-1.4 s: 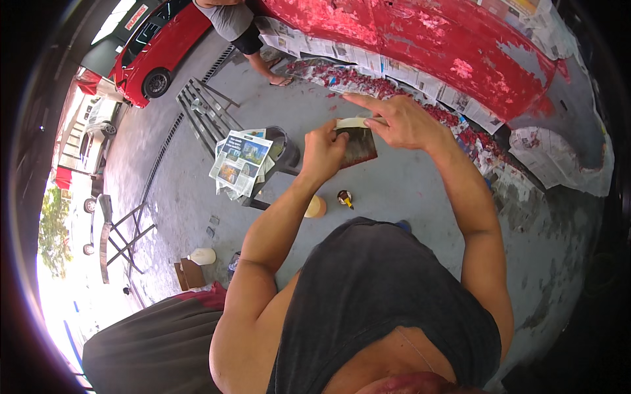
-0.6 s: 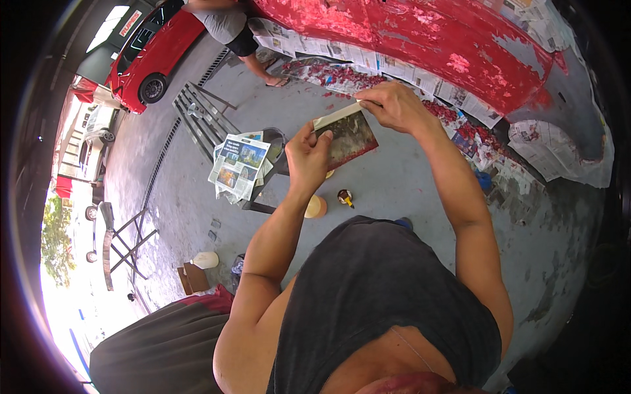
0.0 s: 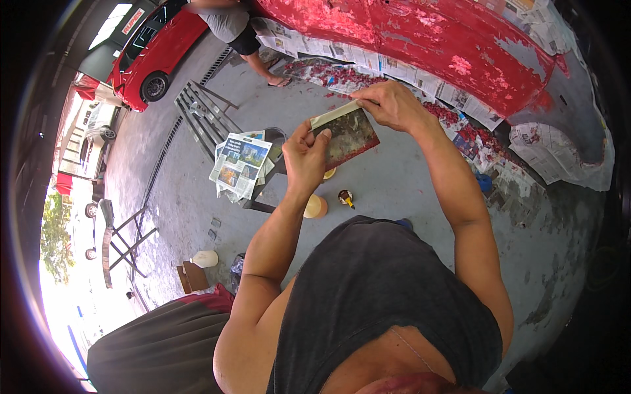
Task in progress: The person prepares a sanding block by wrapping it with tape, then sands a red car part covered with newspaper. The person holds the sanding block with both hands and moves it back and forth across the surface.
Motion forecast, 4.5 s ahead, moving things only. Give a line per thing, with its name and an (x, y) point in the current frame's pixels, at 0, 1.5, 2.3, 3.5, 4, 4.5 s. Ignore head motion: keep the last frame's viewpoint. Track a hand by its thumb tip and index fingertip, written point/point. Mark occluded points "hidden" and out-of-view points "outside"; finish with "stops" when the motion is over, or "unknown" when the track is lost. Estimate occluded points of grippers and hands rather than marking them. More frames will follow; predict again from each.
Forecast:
paint-stained rectangular scraper: (347, 136) (368, 156) (366, 164) (360, 155) stops
roll of masking tape: (365, 101) (398, 134) (391, 133) (395, 127) (390, 130) (382, 121)
left hand: (327, 131)/(323, 119) (357, 143)/(363, 131) (362, 144)/(362, 132) (337, 128)/(342, 121) (356, 126)/(353, 129) (356, 130)/(353, 112)
right hand: (360, 103)/(354, 96) (382, 128)/(377, 125) (381, 133)/(368, 124) (380, 132)/(382, 128) (379, 120)/(367, 114) (374, 128)/(361, 125)

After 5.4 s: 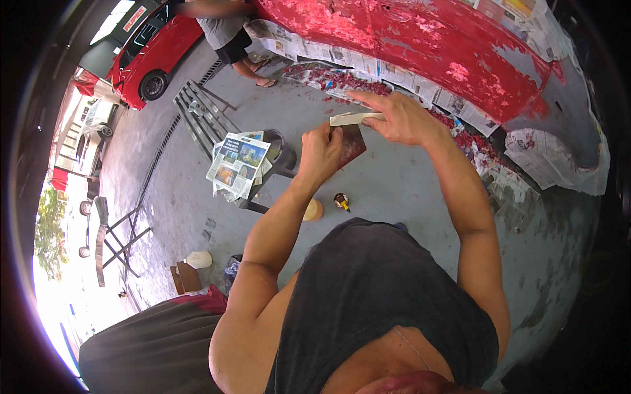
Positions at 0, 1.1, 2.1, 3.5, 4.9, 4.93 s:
paint-stained rectangular scraper: (349, 143) (343, 147) (344, 151) (345, 160) (365, 159) (365, 159)
roll of masking tape: (375, 117) (364, 98) (364, 109) (374, 125) (378, 130) (378, 130)
left hand: (338, 130)/(337, 129) (329, 146)/(328, 141) (324, 148)/(328, 139) (319, 135)/(324, 156) (351, 141)/(346, 137) (351, 140)/(346, 136)
right hand: (368, 122)/(350, 91) (361, 113)/(359, 101) (356, 115)/(353, 105) (359, 134)/(357, 127) (367, 133)/(369, 130) (367, 133)/(370, 130)

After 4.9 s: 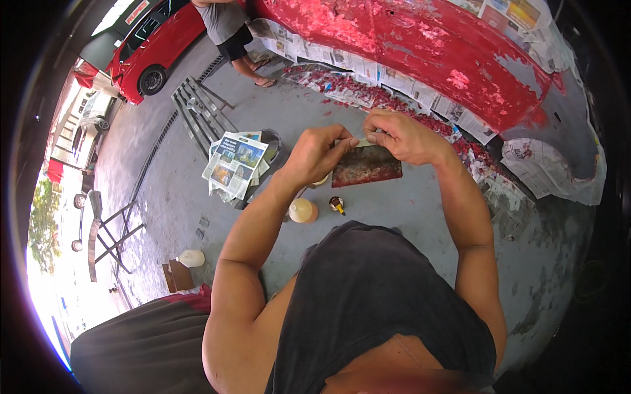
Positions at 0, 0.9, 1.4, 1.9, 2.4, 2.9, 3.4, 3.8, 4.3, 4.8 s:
paint-stained rectangular scraper: (366, 164) (365, 143) (347, 149) (348, 164) (368, 133) (350, 135) (351, 129) (352, 129) (336, 116) (339, 130)
roll of masking tape: (381, 136) (388, 138) (392, 139) (391, 152) (380, 140) (370, 129) (361, 120) (378, 110) (354, 128) (380, 98)
left hand: (353, 145)/(348, 141) (361, 124)/(358, 121) (345, 124)/(343, 128) (341, 130)/(340, 136) (363, 143)/(356, 115) (355, 138)/(355, 128) (353, 123)/(352, 121) (341, 121)/(339, 121) (330, 122)/(329, 113) (324, 126)/(326, 117)
right hand: (369, 138)/(372, 136) (371, 120)/(374, 116) (387, 125)/(374, 124) (386, 143)/(366, 136) (382, 125)/(375, 122) (361, 128)/(356, 125) (362, 125)/(353, 101) (372, 116)/(366, 95) (353, 147)/(355, 139) (378, 112)/(383, 109)

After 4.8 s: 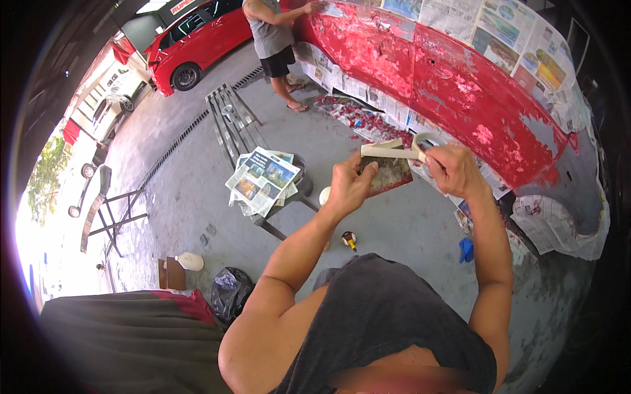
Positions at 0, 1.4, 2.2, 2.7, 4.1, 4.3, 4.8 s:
paint-stained rectangular scraper: (385, 170) (392, 175) (393, 196) (391, 198) (392, 180) (386, 183) (393, 189)
roll of masking tape: (429, 148) (429, 145) (432, 170) (430, 181) (423, 162) (425, 163) (434, 157)
left hand: (374, 164)/(375, 155) (377, 173)/(378, 158) (372, 164)/(376, 171) (380, 155)/(382, 165) (383, 173)/(384, 167) (375, 176)/(374, 169) (380, 184)/(378, 180)
right hand: (426, 160)/(429, 158) (423, 146)/(423, 140) (421, 171)/(420, 175) (425, 178)/(422, 180) (422, 173)/(417, 159) (428, 184)/(431, 179) (430, 169)/(433, 163)

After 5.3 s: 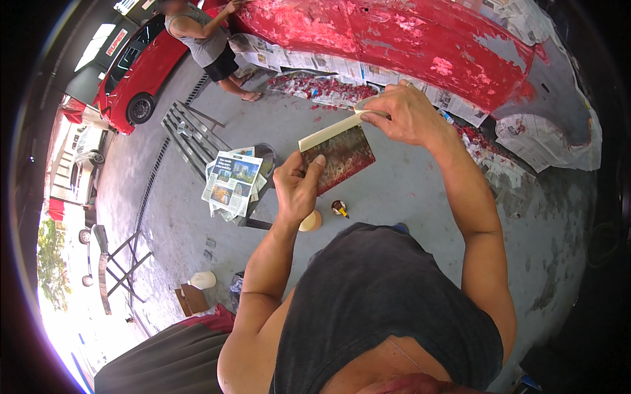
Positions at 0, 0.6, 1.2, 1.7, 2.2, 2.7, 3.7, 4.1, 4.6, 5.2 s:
paint-stained rectangular scraper: (338, 156) (338, 154) (341, 156) (350, 160) (355, 166) (357, 140) (352, 159) (343, 148) stops
roll of masking tape: (371, 107) (377, 114) (376, 114) (388, 133) (390, 142) (386, 135) (363, 139) (380, 122) (369, 110) (373, 114)
left hand: (320, 159)/(319, 150) (320, 157)/(319, 154) (319, 155)/(322, 144) (325, 145)/(334, 143) (328, 140)/(335, 154) (358, 150)/(335, 122) (342, 153)/(345, 147) (331, 143)/(333, 136) (324, 142)/(326, 135) (323, 150)/(324, 139)
right hand: (367, 119)/(367, 112) (369, 119)/(367, 112) (369, 120)/(365, 112) (380, 130)/(373, 132) (378, 137)/(379, 140) (362, 121)/(367, 129) (356, 139)/(338, 105) (372, 123)/(355, 103) (366, 118)/(366, 110) (366, 120)/(363, 111)

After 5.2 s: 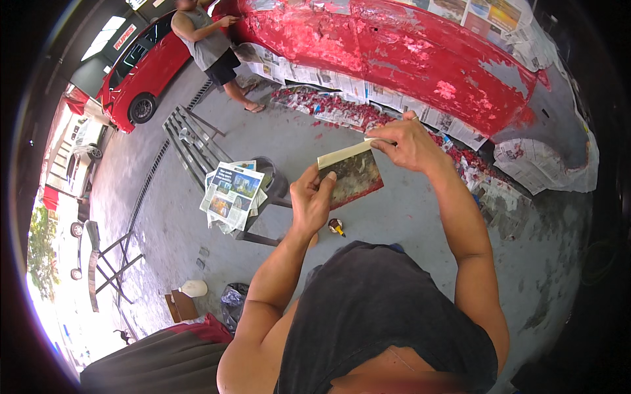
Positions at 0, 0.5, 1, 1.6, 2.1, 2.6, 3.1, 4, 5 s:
paint-stained rectangular scraper: (351, 175) (350, 179) (351, 189) (358, 198) (361, 206) (364, 165) (364, 177) (357, 175) (355, 173)
roll of masking tape: (383, 141) (380, 142) (388, 163) (393, 170) (395, 182) (390, 164) (383, 165) (384, 140) (374, 134)
left hand: (332, 174)/(333, 162) (332, 179)/(333, 163) (328, 165)/(339, 173) (352, 176)/(353, 181) (359, 175)/(359, 184) (373, 179)/(355, 147) (360, 171)/(355, 145) (342, 174)/(338, 156) (339, 175)/(332, 153)
right hand: (375, 146)/(372, 137) (373, 147)/(369, 140) (380, 163)/(378, 163) (374, 171)/(376, 171) (377, 175)/(380, 178) (369, 148)/(374, 154) (373, 160)/(355, 134) (379, 145)/(379, 136) (368, 136)/(366, 131)

